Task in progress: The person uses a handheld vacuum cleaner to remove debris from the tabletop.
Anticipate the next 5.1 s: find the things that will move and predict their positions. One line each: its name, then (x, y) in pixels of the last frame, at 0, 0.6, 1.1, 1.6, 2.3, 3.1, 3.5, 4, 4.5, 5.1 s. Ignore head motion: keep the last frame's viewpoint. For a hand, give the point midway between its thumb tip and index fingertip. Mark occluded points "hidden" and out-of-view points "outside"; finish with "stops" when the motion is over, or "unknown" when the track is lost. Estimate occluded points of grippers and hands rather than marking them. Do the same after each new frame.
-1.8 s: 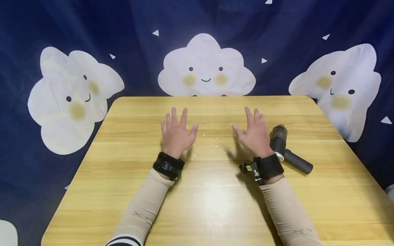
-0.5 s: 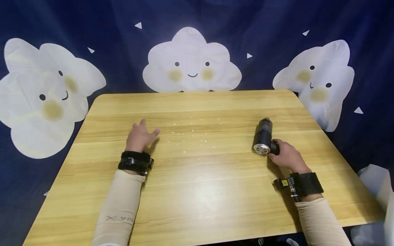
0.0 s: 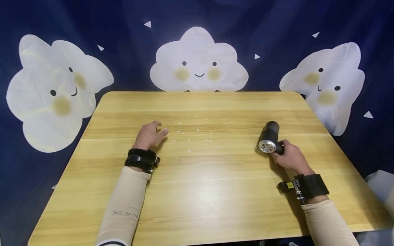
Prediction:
black handheld vacuum cleaner: (270, 139) (264, 113) (251, 111) (250, 112) (250, 113) (248, 114) (248, 115) (246, 115) (248, 114) (253, 114)
left hand: (162, 127) (153, 118) (146, 122) (146, 123) stops
right hand: (276, 148) (259, 123) (246, 121) (246, 122) (247, 123) (245, 124) (244, 124) (243, 125) (245, 124) (250, 125)

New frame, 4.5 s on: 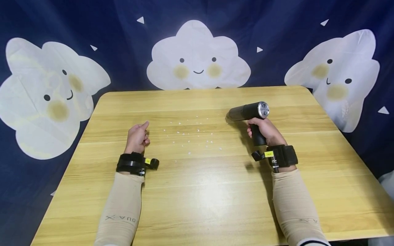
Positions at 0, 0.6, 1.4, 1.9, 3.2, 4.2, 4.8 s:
black handheld vacuum cleaner: (250, 113) (255, 114) (252, 116) (250, 117) (249, 114) (244, 107) (240, 109)
right hand: (247, 124) (252, 125) (250, 127) (249, 127) (246, 124) (240, 116) (236, 118)

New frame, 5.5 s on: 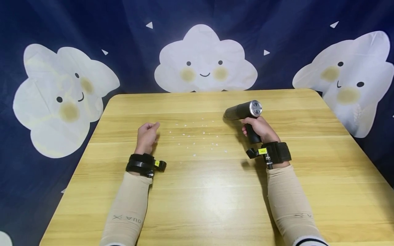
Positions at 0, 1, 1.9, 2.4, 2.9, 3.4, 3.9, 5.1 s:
black handheld vacuum cleaner: (246, 112) (246, 111) (237, 114) (235, 115) (235, 115) (239, 115) (244, 116) (253, 115)
left hand: (156, 126) (163, 133) stops
right hand: (241, 121) (242, 121) (235, 125) (233, 125) (232, 125) (237, 126) (243, 128) (252, 125)

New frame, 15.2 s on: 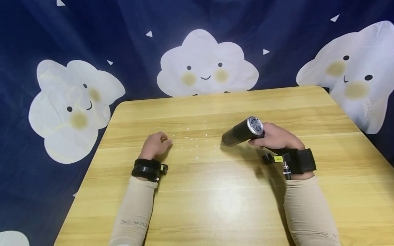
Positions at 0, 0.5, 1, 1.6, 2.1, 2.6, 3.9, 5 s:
black handheld vacuum cleaner: (244, 131) (243, 132) (241, 133) (241, 133) (240, 132) (238, 133) (236, 134) (233, 129)
right hand: (248, 142) (248, 143) (247, 143) (246, 144) (244, 143) (242, 143) (241, 144) (236, 138)

